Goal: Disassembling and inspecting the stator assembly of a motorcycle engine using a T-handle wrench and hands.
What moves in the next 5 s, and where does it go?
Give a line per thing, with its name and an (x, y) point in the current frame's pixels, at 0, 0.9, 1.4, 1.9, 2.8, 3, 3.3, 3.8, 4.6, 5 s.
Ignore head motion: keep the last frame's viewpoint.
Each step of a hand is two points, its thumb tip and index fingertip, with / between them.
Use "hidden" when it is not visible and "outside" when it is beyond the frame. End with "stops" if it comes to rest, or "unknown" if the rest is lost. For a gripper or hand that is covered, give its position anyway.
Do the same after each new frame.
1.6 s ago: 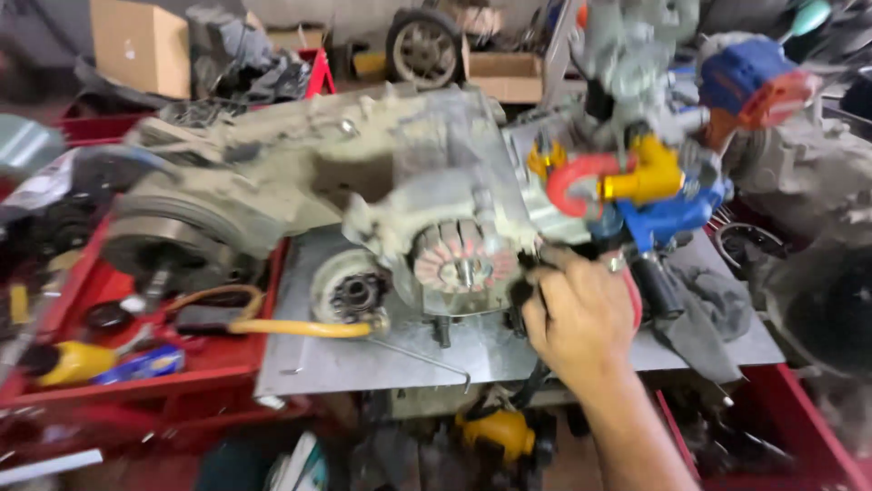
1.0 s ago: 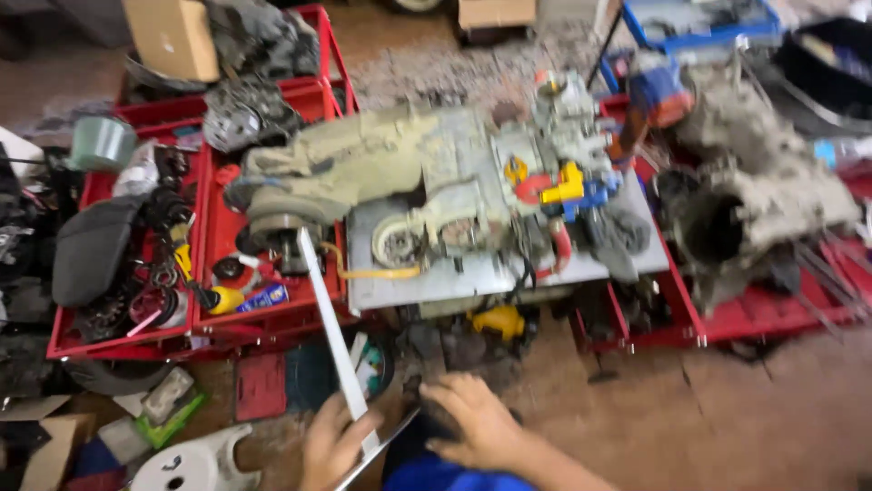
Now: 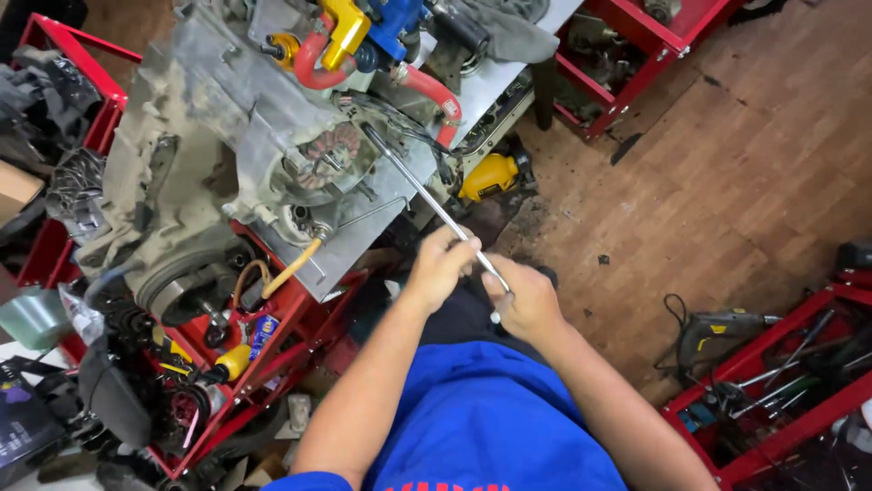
silver T-handle socket wrench: (447, 221) (434, 202) (451, 209) (440, 207) (434, 240) (425, 254) (428, 263) (442, 282) (415, 257) (419, 242)
left hand: (477, 242)/(476, 243) (490, 249)/(492, 248) (482, 236)/(481, 234) (466, 225)/(464, 222) (460, 255)/(459, 254) (440, 256)/(441, 251) (427, 255)/(428, 249) (429, 260)/(429, 256) (455, 268)/(448, 265) (450, 252)/(442, 250)
right hand: (481, 275)/(478, 257) (506, 327)/(500, 310) (526, 337)/(525, 333) (522, 319)/(527, 295) (511, 315)/(548, 276) (500, 318)/(524, 287) (488, 320)/(511, 290) (489, 326)/(516, 295) (476, 372)/(473, 321) (560, 347)/(564, 327)

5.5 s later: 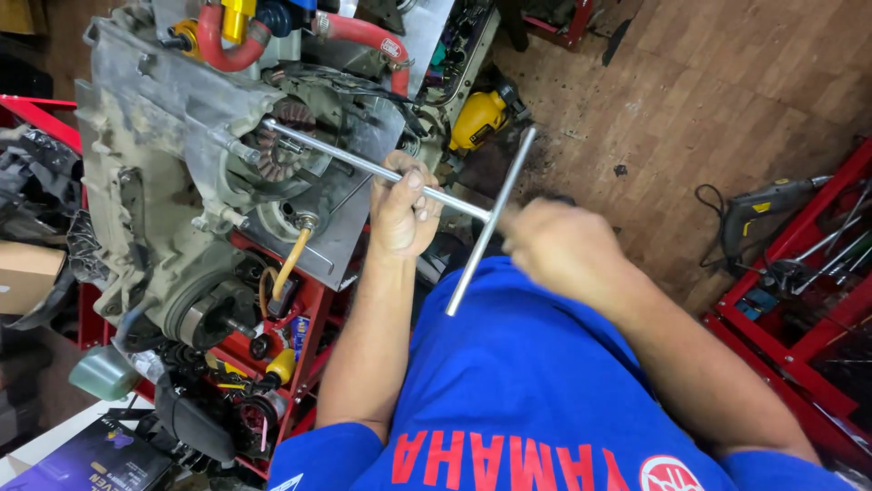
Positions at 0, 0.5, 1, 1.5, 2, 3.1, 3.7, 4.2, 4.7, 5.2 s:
silver T-handle socket wrench: (395, 177) (391, 178) (397, 176) (383, 182) (403, 184) (411, 146) (412, 128) (401, 141) stops
left hand: (422, 173)/(413, 177) (420, 168)/(413, 175) (412, 164)/(402, 171) (399, 165)/(389, 170) (399, 157)/(401, 164) (432, 142)/(435, 146) (439, 129)/(434, 129) (528, 167)/(516, 145) (561, 105)/(555, 111) (576, 100)/(563, 117)
right hand: (504, 249)/(501, 224) (493, 284)/(480, 264) (485, 289)/(450, 251) (469, 264)/(463, 218) (480, 237)/(475, 218) (496, 179)/(473, 180) (512, 198)/(518, 170) (498, 176)/(483, 187) (488, 175)/(479, 194) (488, 185)/(488, 209)

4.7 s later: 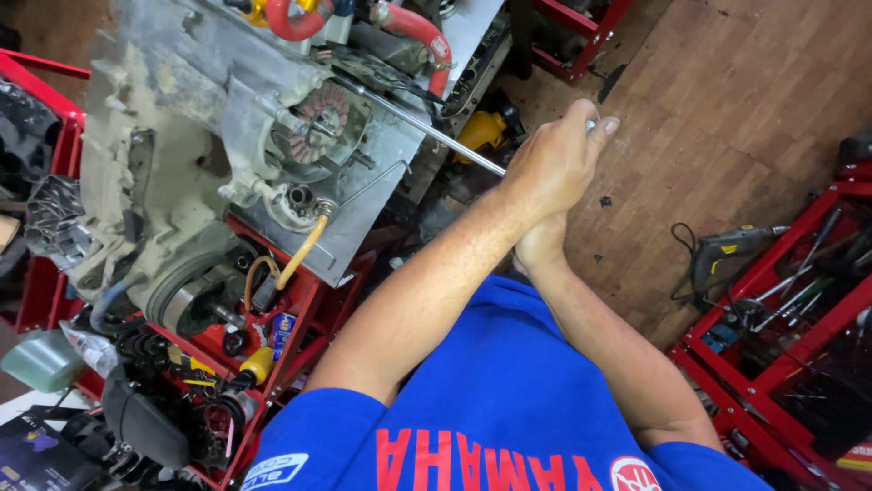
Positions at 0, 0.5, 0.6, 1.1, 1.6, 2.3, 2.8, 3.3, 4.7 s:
silver T-handle socket wrench: (443, 139) (442, 138) (442, 143) (429, 170) (383, 181) (382, 169) (387, 188) (390, 179) (439, 157)
left hand: (607, 123)/(594, 130) (613, 123)/(594, 137) (618, 128)/(590, 140) (554, 278)/(548, 229) (502, 306)/(491, 251) (494, 310)/(499, 250) (487, 330)/(487, 281) (490, 306)/(485, 297) (602, 225)/(575, 223)
right hand: (517, 184)/(505, 201) (518, 193)/(517, 216) (523, 195)/(524, 219) (518, 241)/(519, 260) (472, 287)/(479, 253) (488, 263)/(504, 231) (484, 280)/(511, 256) (486, 287)/(511, 258) (509, 239)/(513, 232)

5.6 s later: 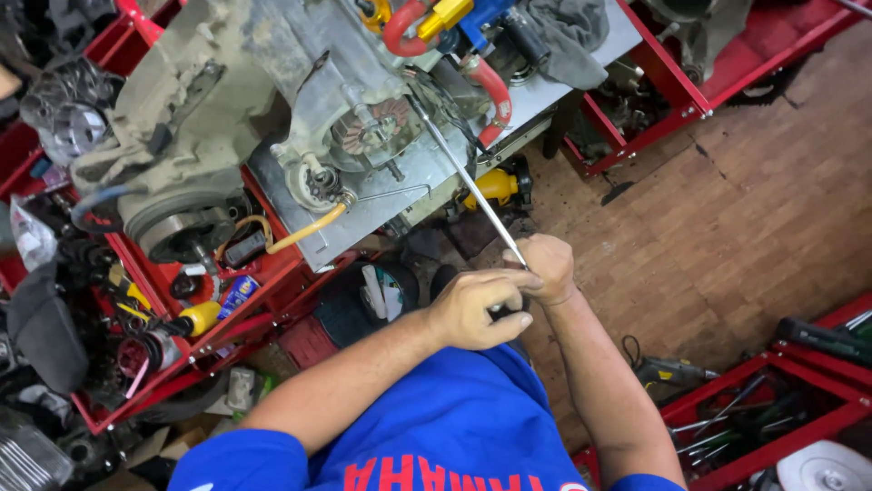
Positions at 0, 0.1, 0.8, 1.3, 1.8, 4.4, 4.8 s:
silver T-handle socket wrench: (473, 188) (476, 188) (474, 193) (483, 197) (488, 211) outside outside
left hand: (534, 317)/(519, 310) (544, 315)/(540, 301) (578, 280)/(556, 278) (607, 231)/(580, 250) (548, 289)/(540, 255) (677, 210)/(654, 201) (825, 108)/(801, 111)
right hand: (507, 261)/(510, 248) (512, 253)/(515, 244) (529, 258)/(538, 249) (565, 266)/(562, 270) (558, 269)/(549, 275) outside outside

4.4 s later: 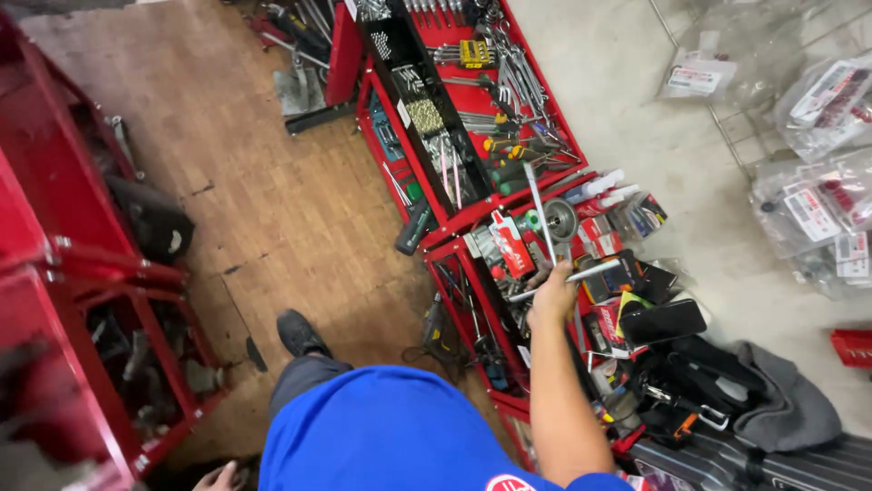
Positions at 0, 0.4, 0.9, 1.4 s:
silver T-handle socket wrench: (550, 251) (541, 169) (543, 107) (329, 73)
left hand: (255, 448)/(242, 453) (174, 333)/(174, 338) (186, 253)/(181, 264) (202, 229)/(193, 238)
right hand: (568, 262)/(542, 263) (542, 180)/(547, 194) (556, 115)/(556, 128) (364, 85)/(363, 90)

